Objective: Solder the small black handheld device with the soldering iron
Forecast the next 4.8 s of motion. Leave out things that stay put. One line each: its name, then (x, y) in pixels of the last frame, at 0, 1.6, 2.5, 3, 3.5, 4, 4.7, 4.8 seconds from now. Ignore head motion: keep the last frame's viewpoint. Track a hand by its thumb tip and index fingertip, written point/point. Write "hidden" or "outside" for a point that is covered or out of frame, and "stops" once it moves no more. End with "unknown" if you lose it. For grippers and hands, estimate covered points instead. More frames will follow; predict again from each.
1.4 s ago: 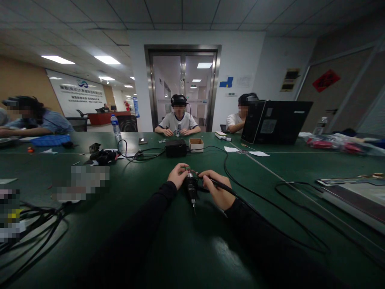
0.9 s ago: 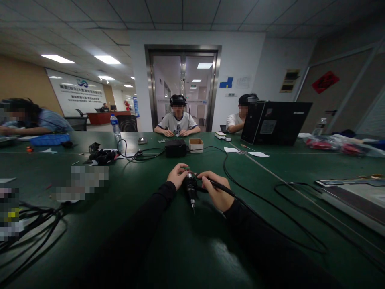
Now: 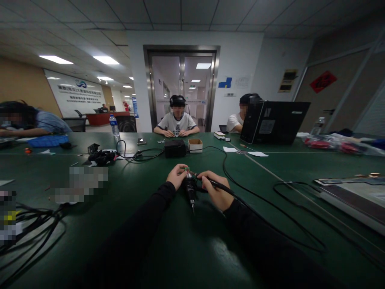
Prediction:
black electric screwdriver: (191, 188) (190, 189) (190, 189) (190, 189) (190, 189) (191, 189) (126, 195) (120, 197)
left hand: (188, 172)/(187, 168) (214, 217)/(236, 212) unknown
right hand: (203, 177)/(198, 180) (208, 173)/(202, 176) stops

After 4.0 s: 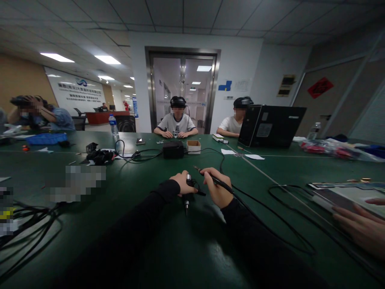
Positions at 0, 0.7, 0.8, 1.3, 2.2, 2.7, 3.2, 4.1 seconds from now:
black electric screwdriver: (188, 189) (123, 195) (118, 196) (90, 206) (161, 189) (186, 188) stops
corded black soldering iron: (216, 180) (214, 181) (214, 181) (214, 181) (213, 179) (214, 179) (212, 181) (208, 185)
left hand: (199, 190)/(188, 177) (131, 192)/(131, 181) (124, 194)/(125, 182) (95, 202)/(99, 190) (167, 196)/(165, 178) (190, 183)/(184, 173) (184, 172)/(184, 173) (184, 173)/(183, 168)
right hand: (206, 172)/(201, 174) (204, 173)/(199, 175) (204, 174)/(199, 176) (204, 174)/(198, 176) (203, 173)/(198, 175) (204, 173)/(199, 175) (202, 174)/(197, 176) (198, 179)/(192, 180)

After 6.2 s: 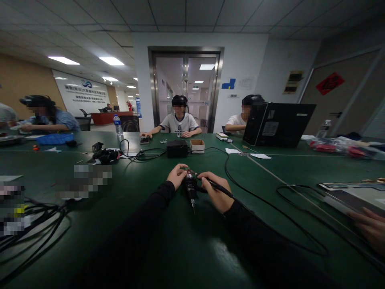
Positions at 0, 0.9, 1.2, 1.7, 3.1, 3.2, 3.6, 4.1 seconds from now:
black electric screwdriver: (191, 188) (191, 188) (191, 187) (191, 188) (121, 203) (111, 204) (96, 206) (88, 210)
left hand: (187, 172)/(187, 168) (188, 172)/(187, 168) (188, 172)/(187, 168) (187, 172)/(188, 169) (126, 204)/(131, 185) (115, 207)/(122, 187) (101, 211)/(110, 189) (100, 211)/(101, 189)

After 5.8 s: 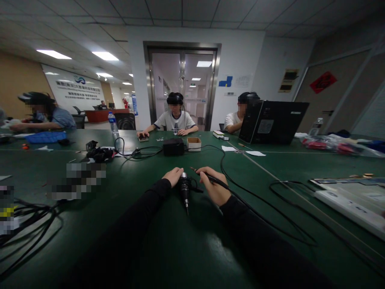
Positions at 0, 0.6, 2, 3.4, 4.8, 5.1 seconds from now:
corded black soldering iron: (212, 178) (209, 181) (209, 182) (210, 182) (203, 174) (196, 178)
right hand: (201, 173)/(197, 175) (198, 175)/(193, 177) (197, 177)/(192, 178) (197, 177)/(192, 179) (197, 173)/(194, 170) (191, 179)/(189, 175)

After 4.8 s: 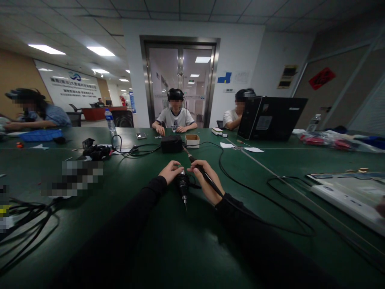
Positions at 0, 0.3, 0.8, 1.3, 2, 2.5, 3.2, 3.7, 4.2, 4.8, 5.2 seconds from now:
black electric screwdriver: (183, 185) (183, 185) (182, 185) (182, 185) (177, 188) hidden hidden (139, 199) (184, 186) stops
corded black soldering iron: (201, 169) (194, 174) (193, 176) (205, 169) (206, 169) (202, 174) (203, 175) (204, 175) (211, 170) stops
left hand: (184, 168)/(180, 166) (184, 168)/(179, 165) (183, 169)/(178, 163) (181, 166)/(178, 167) (181, 195)/(177, 173) unknown
right hand: (195, 169)/(192, 166) (189, 175)/(187, 171) (187, 177)/(184, 172) (199, 167)/(196, 164) (200, 167)/(197, 165) (195, 171)/(192, 168) (194, 172)/(191, 170) (195, 172)/(191, 169) (200, 166)/(195, 163) (202, 163)/(198, 164) (201, 165)/(196, 166)

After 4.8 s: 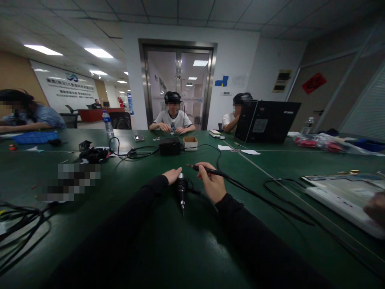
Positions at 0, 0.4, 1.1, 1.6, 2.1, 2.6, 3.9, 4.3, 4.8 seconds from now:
corded black soldering iron: (209, 170) (206, 171) (205, 176) stops
left hand: (183, 167)/(180, 177) (180, 169)/(182, 168) stops
right hand: (200, 166)/(195, 167) (199, 167)/(194, 168) (194, 173)/(189, 172) stops

